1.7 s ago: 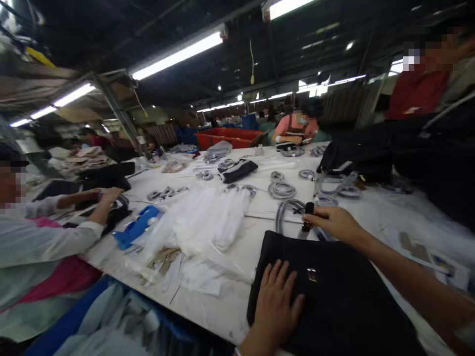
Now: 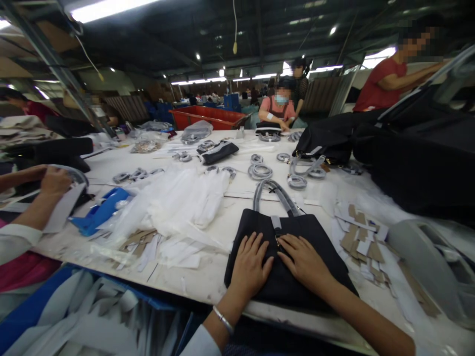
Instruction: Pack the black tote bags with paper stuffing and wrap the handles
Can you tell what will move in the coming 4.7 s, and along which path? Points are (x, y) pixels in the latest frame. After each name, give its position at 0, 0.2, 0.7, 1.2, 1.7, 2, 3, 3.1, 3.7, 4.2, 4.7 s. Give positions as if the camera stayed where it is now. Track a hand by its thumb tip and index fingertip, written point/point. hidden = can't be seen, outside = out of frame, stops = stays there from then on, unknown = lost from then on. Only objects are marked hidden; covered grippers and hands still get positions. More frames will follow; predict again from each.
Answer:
translucent plastic wrap strip: (212, 240) (212, 240) (212, 240) (212, 240) (212, 240) (215, 236) (220, 242) (233, 241) (269, 250) (273, 247) (266, 249)
left hand: (273, 258)/(271, 242) (273, 259)/(271, 242) (239, 247)/(238, 236) (232, 240)/(229, 247) (228, 235)/(224, 243) (203, 231)/(209, 230) (211, 229)/(213, 232) (223, 228)/(224, 231) (271, 254)/(280, 238) (292, 263)/(291, 243) (292, 263)/(291, 243)
right hand: (282, 255)/(277, 242) (279, 263)/(278, 240) (274, 275)/(271, 249) (276, 275)/(274, 250) (275, 274)/(273, 250) (275, 273)/(273, 250) (275, 273)/(273, 250) (274, 273)/(274, 250) (281, 271)/(275, 254) (369, 288)/(359, 278) (360, 261)/(354, 255)

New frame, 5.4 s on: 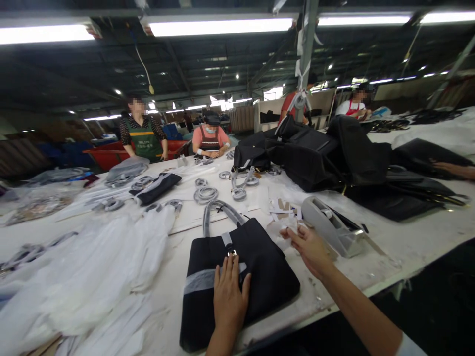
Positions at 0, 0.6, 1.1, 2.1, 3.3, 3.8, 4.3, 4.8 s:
translucent plastic wrap strip: (203, 280) (203, 279) (203, 279) (235, 258) (245, 263) (247, 263) (245, 264) (238, 267)
left hand: (245, 275)/(239, 256) (247, 274)/(239, 255) (246, 274)/(239, 256) (236, 278)/(232, 255) (204, 271)/(203, 257) (209, 270)/(210, 255) (233, 277)/(242, 252) (217, 298)/(219, 283)
right hand: (284, 230)/(281, 227) (315, 241)/(313, 239) (289, 235)/(287, 238) (243, 273)/(231, 262) (216, 285)/(210, 264) (216, 290)/(214, 260) (221, 276)/(208, 271) (224, 268)/(213, 260)

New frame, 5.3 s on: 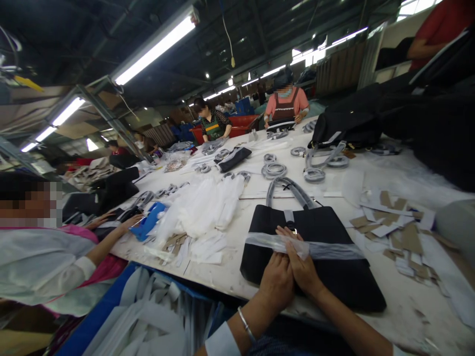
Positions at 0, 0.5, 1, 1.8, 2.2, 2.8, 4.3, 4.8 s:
black tote bag: (307, 254) (309, 256) (309, 256) (308, 254) (308, 255) (304, 255) (291, 249) (290, 250)
translucent plastic wrap strip: (303, 247) (303, 249) (303, 249) (302, 248) (302, 249) (299, 248) (287, 244) (289, 242)
left hand: (298, 270)/(299, 248) (264, 262)/(270, 249) (264, 259)/(270, 248) (273, 257)/(275, 245) (263, 263)/(268, 247) (281, 262)/(278, 241) (291, 260)/(292, 242) (290, 261)/(294, 244)
right hand: (286, 243)/(275, 231) (286, 243)/(275, 231) (288, 244)/(276, 231) (289, 245)/(277, 232) (289, 244)/(277, 231) (289, 248)/(284, 240) (303, 244)/(309, 248) outside

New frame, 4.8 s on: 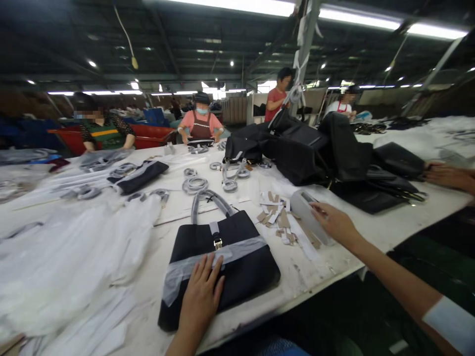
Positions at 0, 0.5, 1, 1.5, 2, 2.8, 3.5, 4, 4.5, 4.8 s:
piece of clear tape: hidden hidden hidden (351, 230) (352, 233) (213, 255) (217, 256) hidden hidden hidden

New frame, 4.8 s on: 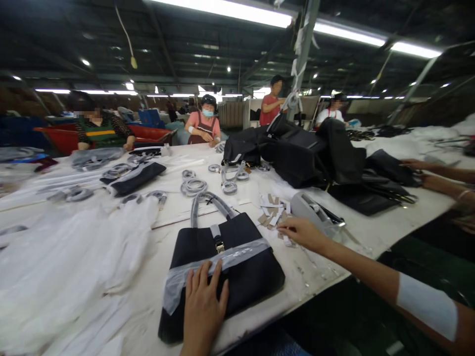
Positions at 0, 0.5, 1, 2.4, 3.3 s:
piece of clear tape: hidden hidden (351, 233) (223, 260) hidden
right hand: (281, 230)/(278, 230) (331, 215)/(331, 220) (352, 228)/(348, 232) (226, 259)/(241, 262) (240, 273)/(233, 258)

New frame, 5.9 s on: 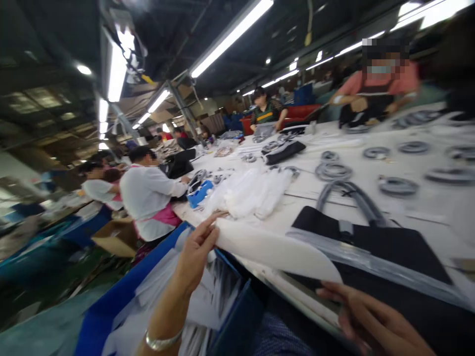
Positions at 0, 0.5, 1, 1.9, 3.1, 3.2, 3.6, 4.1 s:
black tote bag: (364, 267) (364, 267) (347, 281) (354, 270) (346, 266) (345, 266) (347, 267) (348, 269)
white foam strip: (275, 250) (410, 323) outside (462, 253) (434, 271) (431, 274) (443, 275) hidden

